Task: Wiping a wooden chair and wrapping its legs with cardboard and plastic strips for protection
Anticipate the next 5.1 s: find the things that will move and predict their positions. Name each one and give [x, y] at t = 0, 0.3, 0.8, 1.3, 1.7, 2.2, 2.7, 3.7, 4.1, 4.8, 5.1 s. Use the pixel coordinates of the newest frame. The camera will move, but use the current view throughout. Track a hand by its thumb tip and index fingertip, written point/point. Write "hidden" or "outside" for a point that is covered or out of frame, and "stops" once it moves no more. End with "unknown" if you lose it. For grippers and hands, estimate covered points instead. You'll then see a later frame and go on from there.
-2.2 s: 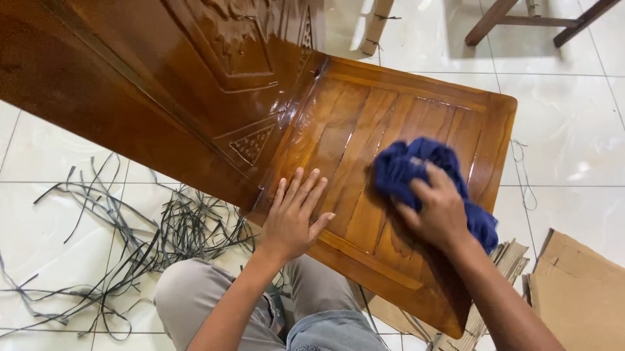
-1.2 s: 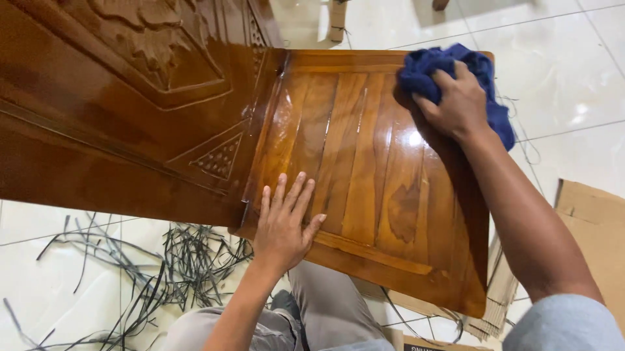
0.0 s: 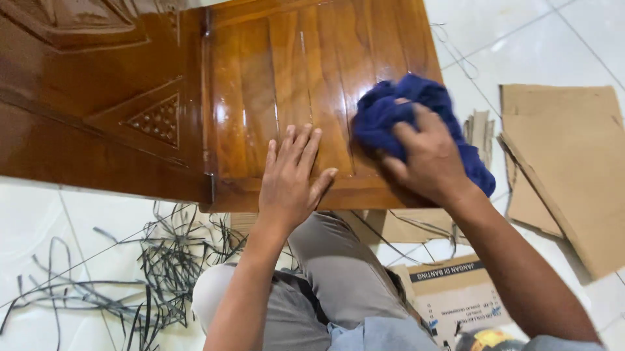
dark blue cloth: [410, 119] [435, 147] [463, 150] [492, 199] [429, 254] [439, 297] stops
glossy wooden chair: [298, 98] [298, 98] [298, 98] [298, 98] [298, 98] [310, 101] [303, 106] [306, 130] stops
black plastic strip: hidden hidden hidden hidden hidden hidden hidden [381, 226] [375, 244] [362, 246] [364, 245]
black plastic strip: hidden hidden [396, 233] [396, 233] [396, 233] [396, 233] [396, 233] [364, 232] [345, 232] [353, 240] [347, 228]
left hand: [337, 173]/[320, 130] [375, 175]/[358, 133] [383, 176]/[369, 135] [409, 179]/[411, 156] [411, 180]/[414, 153] [372, 179]/[359, 141] [360, 179]/[353, 141] [387, 257]/[381, 252] [358, 249]/[354, 248] [351, 250]/[347, 253] [353, 253]/[348, 255]
right hand: [383, 157]/[392, 133] [404, 190]/[415, 167] [422, 177]/[435, 161] [464, 209]/[478, 193] [418, 263]/[410, 245] [404, 181]/[414, 171] [393, 181]/[405, 171] [378, 236]/[380, 236] [371, 252]/[370, 255] [366, 294]/[360, 292] [375, 264]/[373, 239]

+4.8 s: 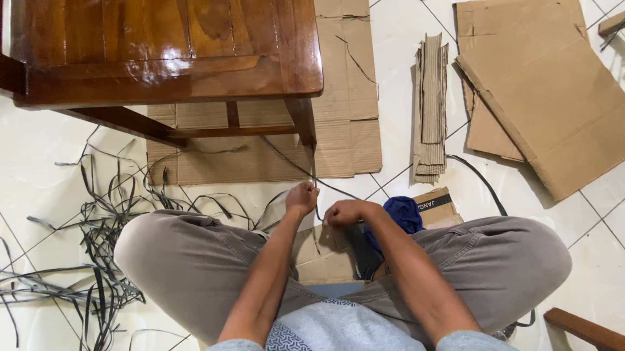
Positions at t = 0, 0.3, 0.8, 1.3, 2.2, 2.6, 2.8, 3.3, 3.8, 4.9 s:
black plastic strip: [314, 177] [314, 173] [317, 167] [316, 165] [336, 172] [337, 145] [367, 128] [378, 131] stops
black plastic strip: [317, 181] [310, 172] [319, 216] [281, 178] [298, 189] [298, 199] [331, 187] [329, 200] [336, 197] [330, 197]
left hand: [316, 191]/[315, 195] [317, 192]/[315, 197] [315, 195]/[314, 195] [319, 190]/[323, 193] [309, 210]/[313, 197] [316, 209]/[315, 204] [339, 184]/[336, 183] [351, 209]/[352, 207] [359, 202]/[361, 199] [348, 206]/[350, 203]
right hand: [329, 224]/[326, 225] [344, 201]/[340, 179] [336, 210]/[338, 207] [317, 174]/[317, 175] [353, 185]/[353, 183] [374, 157]/[368, 140] [385, 145]/[386, 142] [385, 154]/[403, 161] [400, 157]/[410, 154] [402, 161]/[403, 159]

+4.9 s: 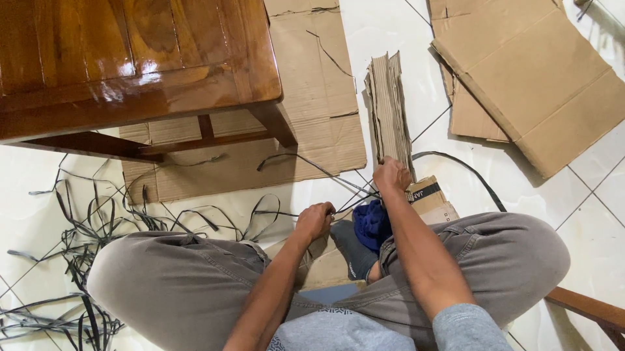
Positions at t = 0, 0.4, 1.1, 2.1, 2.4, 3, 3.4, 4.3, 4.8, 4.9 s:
cardboard strip with green print: [389, 112] [394, 114] [410, 108] [372, 107] [400, 118] [384, 113] [384, 112] [396, 108] [387, 111] [385, 108]
black plastic strip: [303, 215] [301, 216] [270, 222] stops
left hand: [328, 217]/[331, 213] [329, 217]/[331, 213] [328, 219]/[329, 214] [326, 197]/[325, 193] [324, 201]/[322, 197] [323, 203]/[322, 199] stops
right hand: [381, 165]/[381, 164] [387, 168]/[393, 169] [407, 147]/[406, 152] [364, 136]/[370, 140] [404, 149]/[408, 134] [385, 165]/[388, 161] [384, 166]/[386, 164] [401, 153]/[398, 157] [373, 161]/[382, 164] [388, 160]/[390, 162]

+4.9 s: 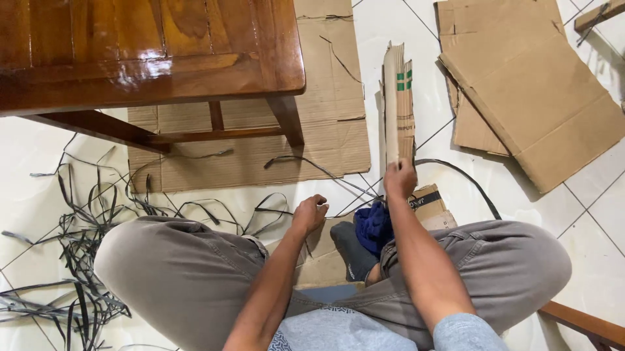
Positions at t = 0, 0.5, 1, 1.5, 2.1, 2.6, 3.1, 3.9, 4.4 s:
plain cardboard strip: [392, 107] [389, 81] [322, 118] [335, 114] [289, 104] [279, 104] [280, 99] [256, 137] [254, 133]
left hand: [325, 207]/[325, 202] [330, 198]/[329, 192] [317, 155]/[317, 144] [307, 148]/[317, 141] [287, 129]/[285, 122] [287, 112]/[262, 89] [301, 97]/[272, 83] [278, 126]/[254, 117] [283, 126]/[242, 111]
right hand: [392, 165]/[394, 167] [402, 148]/[393, 146] [342, 175]/[341, 174] [319, 145]/[337, 108] [288, 117]/[293, 87] [296, 112]/[293, 91] [297, 108]/[285, 90] [264, 141]/[270, 136] [267, 138]/[269, 127]

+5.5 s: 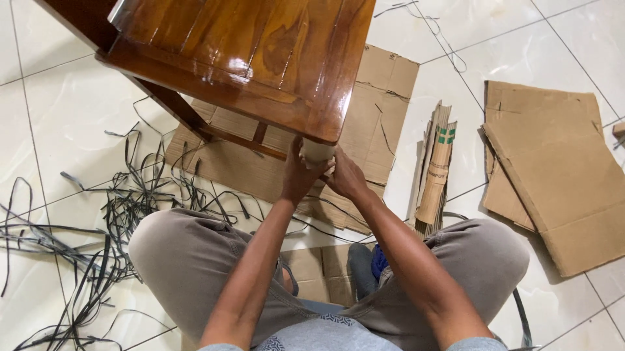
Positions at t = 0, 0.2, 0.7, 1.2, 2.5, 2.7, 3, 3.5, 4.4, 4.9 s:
plain cardboard strip: [317, 154] [318, 156] [316, 163] [322, 171] stops
black plastic strip: hidden hidden hidden hidden hidden hidden hidden [209, 222] [186, 218] [179, 232]
left hand: [336, 162]/[305, 132] [333, 166]/[305, 138] [333, 180]/[297, 151] [321, 194]/[288, 167] [228, 238]/[211, 230] [221, 224]/[206, 218] [220, 220]/[211, 215] [224, 221]/[225, 227] [185, 213]/[179, 215] [161, 233]/[156, 232]
right hand: [322, 174]/[328, 144] [325, 175]/[330, 153] [326, 185]/[337, 162] [317, 219]/[334, 217] [262, 254]/[265, 241] [265, 248]/[267, 237] [267, 248]/[269, 237] [261, 248]/[263, 238] [267, 246]/[268, 238] [250, 234]/[252, 227]

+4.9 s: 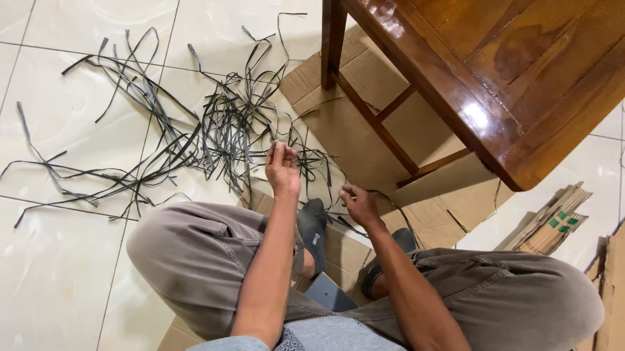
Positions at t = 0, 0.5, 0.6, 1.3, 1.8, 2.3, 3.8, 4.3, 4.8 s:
plain cardboard strip: [441, 181] [441, 181] [441, 181] [441, 181] [441, 181] [464, 179] [458, 177] [455, 182] [453, 180]
black plastic strip: [293, 153] [344, 161] [354, 163] [414, 206] [463, 192] [508, 196] [547, 191] [529, 203] [475, 186]
left hand: [279, 144]/[274, 140] [354, 166]/[350, 163] [360, 166]/[356, 163] [412, 181]/[408, 179] [451, 191]/[446, 168] [492, 196]/[490, 157] [501, 200]/[505, 167] [501, 207]/[502, 170] [458, 186]/[477, 183]
right hand: [342, 194]/[343, 189] [356, 171]/[351, 165] [363, 175]/[356, 172] [431, 227]/[430, 214] [473, 218]/[464, 218] [511, 199]/[516, 189] [581, 200]/[564, 190] [529, 203]/[527, 195] [503, 189]/[514, 176]

